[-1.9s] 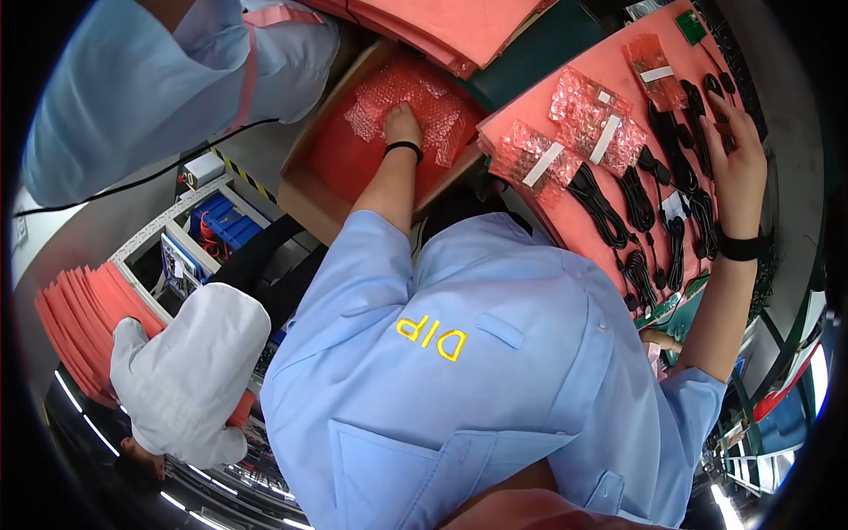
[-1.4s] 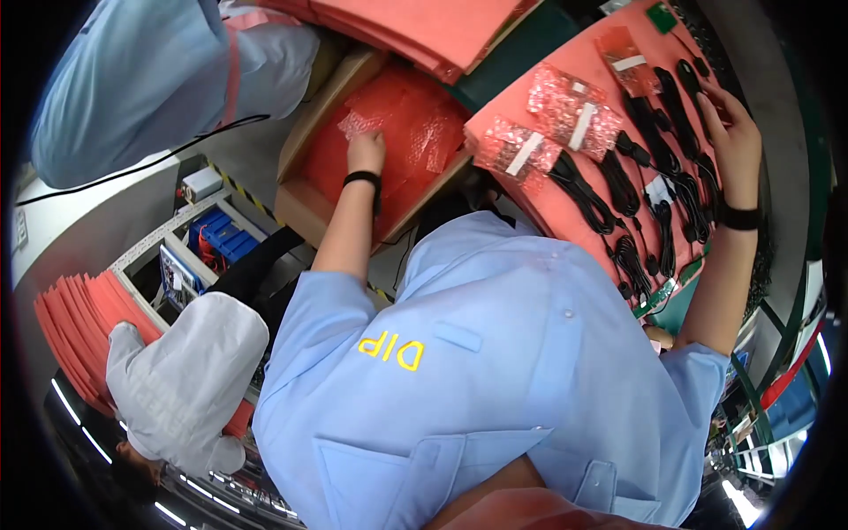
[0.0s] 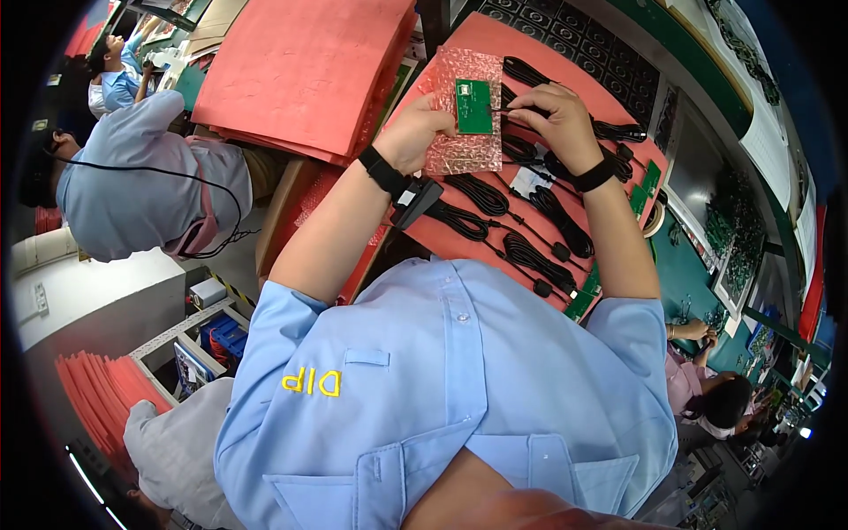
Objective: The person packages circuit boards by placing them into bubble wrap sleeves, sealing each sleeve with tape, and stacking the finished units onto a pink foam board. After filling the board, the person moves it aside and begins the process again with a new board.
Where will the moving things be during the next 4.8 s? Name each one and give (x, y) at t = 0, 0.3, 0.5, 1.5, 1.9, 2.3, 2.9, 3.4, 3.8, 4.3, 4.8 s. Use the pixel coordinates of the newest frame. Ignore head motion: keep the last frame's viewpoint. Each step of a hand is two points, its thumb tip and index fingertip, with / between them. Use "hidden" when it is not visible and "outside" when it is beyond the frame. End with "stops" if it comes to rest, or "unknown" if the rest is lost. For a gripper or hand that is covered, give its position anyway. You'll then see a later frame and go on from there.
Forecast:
pink bubble wrap sleeve: (465, 117) (466, 118) (463, 120) (474, 128) (469, 142) (465, 136) (435, 101) (407, 88) (407, 92) (460, 115) (460, 122)
white tape strip: hidden hidden hidden hidden hidden hidden hidden hidden (627, 252) (493, 133) (470, 122)
left hand: (459, 118)/(474, 98) (466, 110)/(482, 99) (464, 103)/(482, 98) (478, 123)/(486, 111) (471, 127)/(482, 121) (468, 110)/(481, 113) (444, 94)/(451, 93) (411, 85)/(416, 83) (414, 89)/(417, 88) (462, 112)/(465, 101) (455, 116)/(467, 110)
right hand: (517, 113)/(519, 105) (513, 114)/(514, 103) (503, 122)/(505, 106) (494, 107)/(489, 94) (505, 133)/(490, 123) (501, 137)/(486, 121) (681, 210)/(679, 210) (639, 246)/(628, 248) (629, 256)/(627, 258) (509, 142)/(535, 93) (479, 134)/(490, 90)

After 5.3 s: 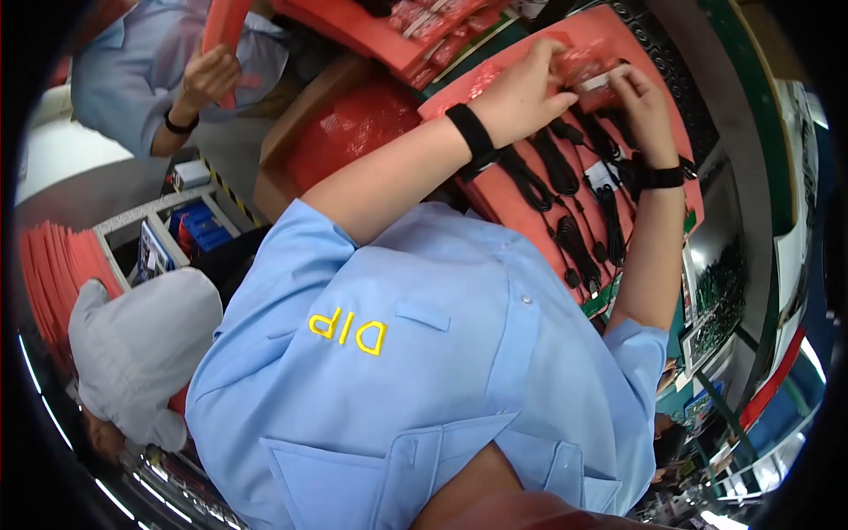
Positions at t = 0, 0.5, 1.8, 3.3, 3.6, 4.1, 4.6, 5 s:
pink bubble wrap sleeve: (591, 74) (574, 32) stops
white tape strip: (596, 82) (593, 38) stops
pink bubble wrap sleeve: hidden (352, 122) (576, 243) (576, 339) (578, 335) (601, 307) (587, 316) (591, 308)
green circuit board with cable: (585, 311) (585, 311) (585, 311) (583, 305) (582, 294) (587, 280) hidden hidden
left hand: (568, 87)/(563, 53) (359, 137)/(354, 131) (556, 240)/(566, 224) (586, 314)/(596, 326) (592, 304)/(598, 316) (589, 297)/(598, 306) (587, 280)/(597, 297) (597, 279)/(601, 289)
right hand: (617, 75)/(610, 70) (613, 72)/(622, 54) (568, 291)/(587, 275) (608, 314)/(609, 306) (607, 307)/(616, 295) (584, 319)/(599, 306) (592, 310)/(598, 298) (603, 316)/(597, 308)

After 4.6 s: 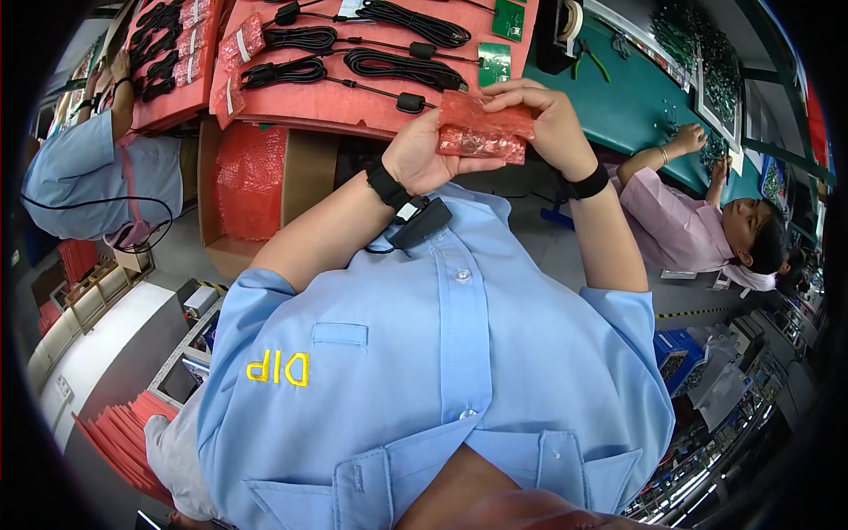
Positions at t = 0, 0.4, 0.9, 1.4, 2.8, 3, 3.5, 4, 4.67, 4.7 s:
pink bubble wrap sleeve: (484, 129) (476, 119) (471, 108) (478, 96) (470, 116) (471, 111) (472, 120) stops
white tape strip: hidden hidden hidden (562, 69) (476, 119) (481, 114) (472, 123) stops
pink bubble wrap sleeve: hidden hidden hidden hidden hidden hidden (243, 153) (224, 134) (337, 62) (357, 56)
left hand: (455, 100)/(494, 108) (463, 90)/(489, 98) (454, 103)/(464, 98) (464, 98)/(473, 95) (472, 127)/(481, 122) (330, 115)/(359, 111) (270, 123)/(270, 121) (228, 151)/(231, 154) (295, 122)/(314, 101) (314, 115)/(334, 95)
right hand: (498, 123)/(489, 106) (522, 120)/(499, 116) (557, 35)/(556, 39) (562, 69)/(561, 72) (489, 135)/(474, 83) (488, 132)/(478, 83) (522, 158)/(506, 101) (486, 93)/(478, 73) (328, 84)/(330, 55) (343, 78)/(350, 41)

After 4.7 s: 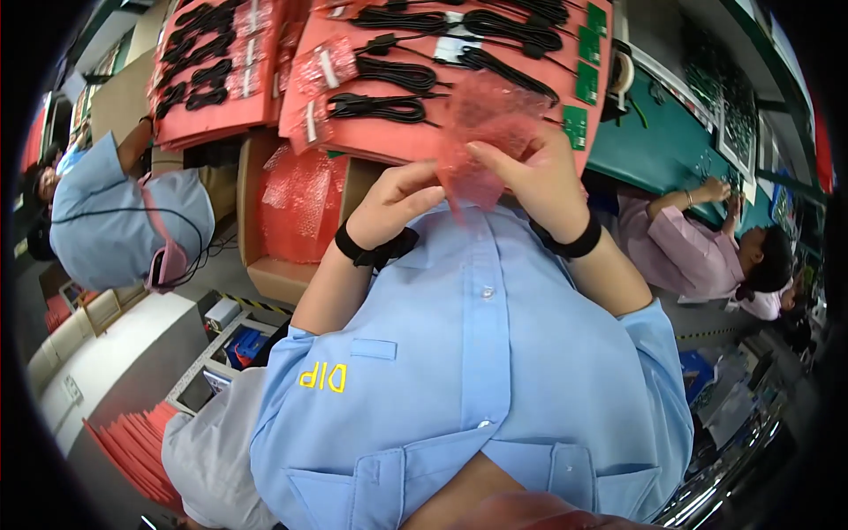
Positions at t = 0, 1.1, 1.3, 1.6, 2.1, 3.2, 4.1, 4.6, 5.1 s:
pink bubble wrap sleeve: (488, 135) (321, 263) hidden hidden hidden hidden hidden hidden hidden
pink bubble wrap sleeve: hidden hidden hidden (298, 180) (237, 176) (571, 173) (570, 122) (561, 146) (550, 149)
green circuit board with cable: (574, 127) (574, 127) (574, 127) (574, 127) (579, 127) (602, 148) (588, 133) hidden hidden
left hand: (439, 187)/(456, 167) (320, 264)/(299, 257) (330, 241)/(311, 235) (317, 199)/(313, 194) (234, 174)/(237, 166) (579, 149)/(601, 145) (569, 129)/(587, 128) (566, 123)/(584, 130) (560, 139)/(568, 138)
right hand: (478, 159)/(479, 115) (580, 100)/(576, 92) (572, 103)/(569, 93) (582, 118)/(581, 107) (588, 146)/(589, 109) (598, 168)/(609, 111) (593, 128)/(595, 116) (600, 154)/(586, 145) (614, 94)/(610, 98)

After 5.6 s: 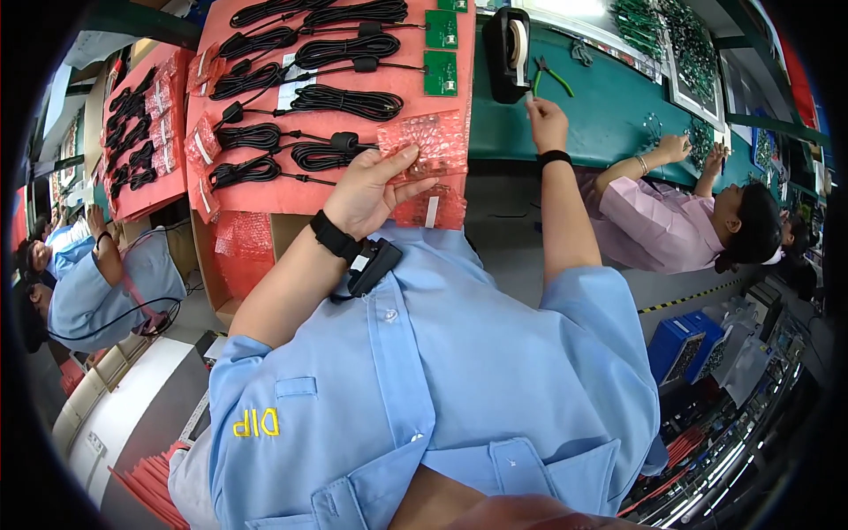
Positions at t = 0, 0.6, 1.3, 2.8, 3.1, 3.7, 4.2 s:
pink bubble wrap sleeve: (423, 146) (419, 136) (429, 148) (430, 161) stops
white tape strip: (529, 98) (433, 149) (444, 154) (434, 163) stops
pink bubble wrap sleeve: hidden hidden hidden (192, 219) (348, 137) (438, 135) (385, 118)
green circuit board with cable: (441, 73) (441, 73) (441, 73) (445, 70) (442, 57) (428, 93) (406, 91)
left hand: (405, 153)/(419, 149) (413, 147)/(425, 137) (436, 155)/(441, 158) (203, 243)/(201, 207) (331, 146)/(352, 131) (395, 110)/(433, 102) (379, 85)/(405, 82)
right hand: (526, 99)/(528, 101) (442, 153)/(478, 101) (443, 176)/(417, 117) (462, 90)/(456, 48) (452, 76)/(452, 32) (427, 128)/(431, 63) (439, 128)/(440, 94)

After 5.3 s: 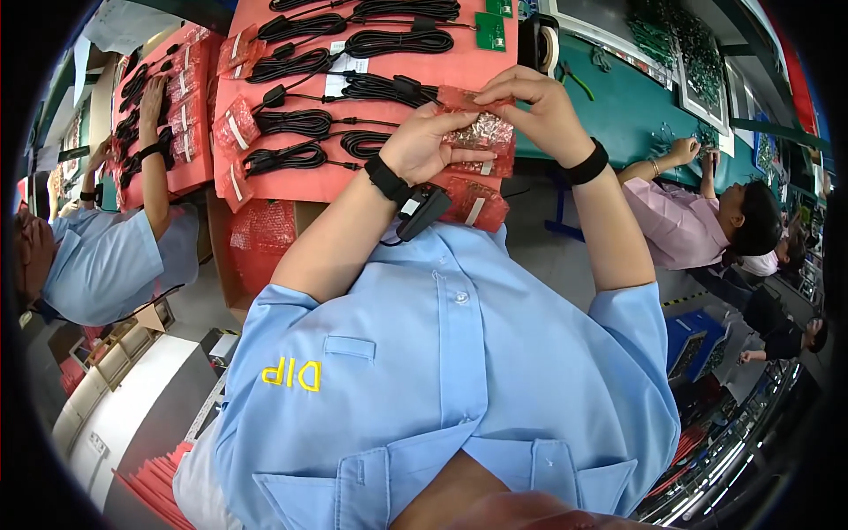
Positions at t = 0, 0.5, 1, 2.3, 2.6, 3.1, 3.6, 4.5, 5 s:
pink bubble wrap sleeve: (476, 119) (475, 121) (472, 113) (484, 95) (486, 92) (510, 92) (489, 96) (489, 96) hidden
white tape strip: hidden hidden hidden (492, 94) (493, 89) (514, 92) (495, 96) (495, 96) hidden
pink bubble wrap sleeve: hidden hidden hidden hidden hidden hidden (252, 227) (311, 181) (414, 127)
left hand: (467, 108)/(482, 100) (464, 94)/(489, 98) (471, 100)/(482, 95) (477, 94)/(486, 90) (488, 95)/(494, 88) (279, 191)/(297, 182) (269, 225)/(266, 226) (367, 132)/(396, 96) (440, 139)/(448, 105)
right hand: (495, 108)/(485, 97) (511, 122)/(485, 112) (553, 75)/(550, 82) (502, 99)/(511, 62) (501, 107)/(492, 67) (519, 101)/(518, 73) (533, 84)/(536, 72) (449, 212)/(439, 121) (490, 137)/(504, 89)

